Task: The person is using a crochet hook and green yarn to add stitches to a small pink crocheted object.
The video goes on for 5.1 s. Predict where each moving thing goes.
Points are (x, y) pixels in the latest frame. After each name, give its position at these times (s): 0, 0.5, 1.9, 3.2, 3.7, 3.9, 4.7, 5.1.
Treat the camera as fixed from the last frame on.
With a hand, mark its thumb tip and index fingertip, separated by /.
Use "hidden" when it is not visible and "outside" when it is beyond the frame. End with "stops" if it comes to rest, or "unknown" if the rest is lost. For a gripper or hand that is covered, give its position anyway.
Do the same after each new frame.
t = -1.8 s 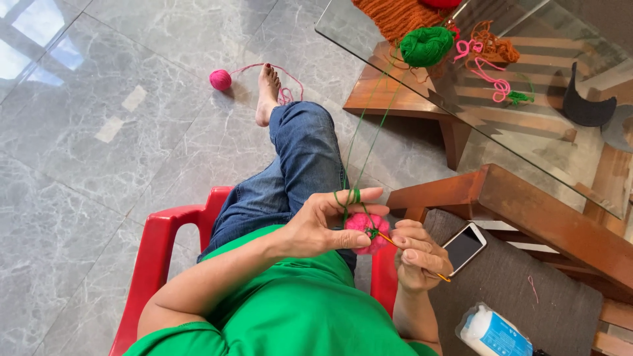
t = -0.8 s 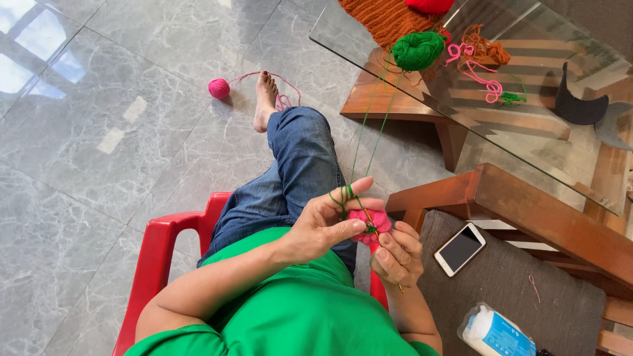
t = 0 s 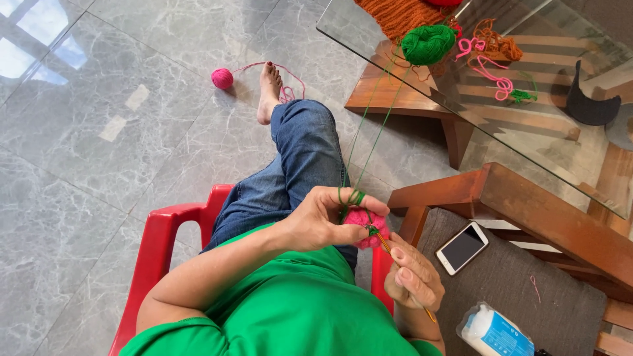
orange crochet hook: (407, 276) (425, 268) (415, 241) (403, 261) (387, 253) (393, 254) (412, 285) (398, 305)
small pink crocheted piece with green yarn: (365, 227) (354, 238) (369, 234) (368, 230) (376, 225) (374, 229) (367, 235) (360, 241)
left hand: (371, 235)/(384, 211) (353, 245)/(383, 243) (378, 246)/(388, 224) (371, 237)/(357, 142) (378, 232)/(349, 151) (374, 237)/(354, 148) (371, 248)/(369, 154) (365, 255)/(383, 169)
right hand: (399, 275)/(403, 274) (422, 268)/(415, 265) (422, 245)/(419, 238) (391, 265)/(391, 260) (378, 247)/(381, 251) (389, 265)/(388, 258) (412, 301)/(408, 276) (385, 306)/(394, 299)

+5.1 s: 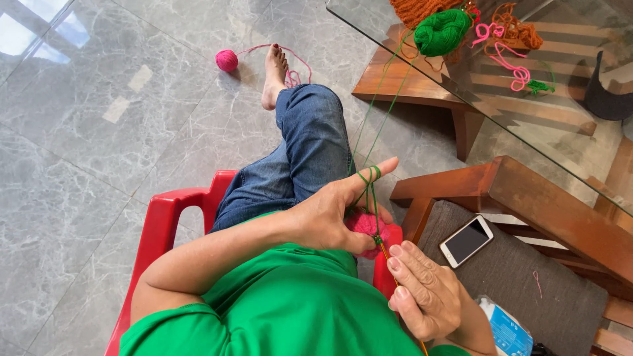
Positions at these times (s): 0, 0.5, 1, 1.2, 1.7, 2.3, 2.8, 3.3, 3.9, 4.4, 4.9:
orange crochet hook: (405, 299) (444, 281) (435, 250) (425, 252) (424, 243) (419, 250) (405, 273) (423, 254) (408, 250) (405, 251) (396, 250)
small pink crocheted piece with green yarn: (368, 233) (370, 231) (376, 223) (381, 222) (385, 213) (369, 219) (357, 224) (355, 223) (380, 226) (370, 229) (372, 227)
left hand: (372, 247)/(394, 160) (363, 246)/(411, 187) (378, 240)/(391, 166) (387, 236)/(369, 143) (378, 220)/(356, 141) (370, 228)/(354, 134) (360, 234)/(369, 143) (363, 240)/(385, 165) (383, 243)/(365, 154) (371, 221)/(346, 134) (375, 236)/(336, 133)
right hand: (391, 299)/(400, 292) (440, 289)/(434, 276) (444, 254)/(436, 248) (428, 257)/(426, 251) (425, 250)/(417, 236) (424, 257)/(420, 249) (404, 282)/(402, 275) (427, 258)/(421, 251) (403, 252)/(400, 245) (390, 255)/(387, 239) (388, 258)/(386, 244)

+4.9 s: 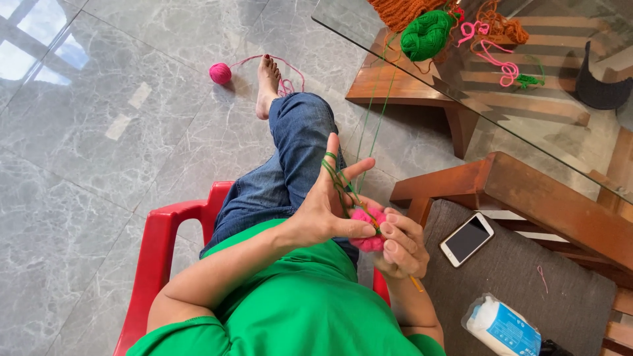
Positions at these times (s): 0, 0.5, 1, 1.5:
orange crochet hook: (395, 251) (402, 274) (405, 273) (404, 268)
left hand: (371, 238)/(328, 138) (364, 243)/(339, 134) (349, 188)/(339, 141) (365, 223)/(371, 159)
right hand: (387, 259)/(384, 245) (396, 285)/(394, 266) (405, 283)/(402, 267) (400, 271)/(402, 262)

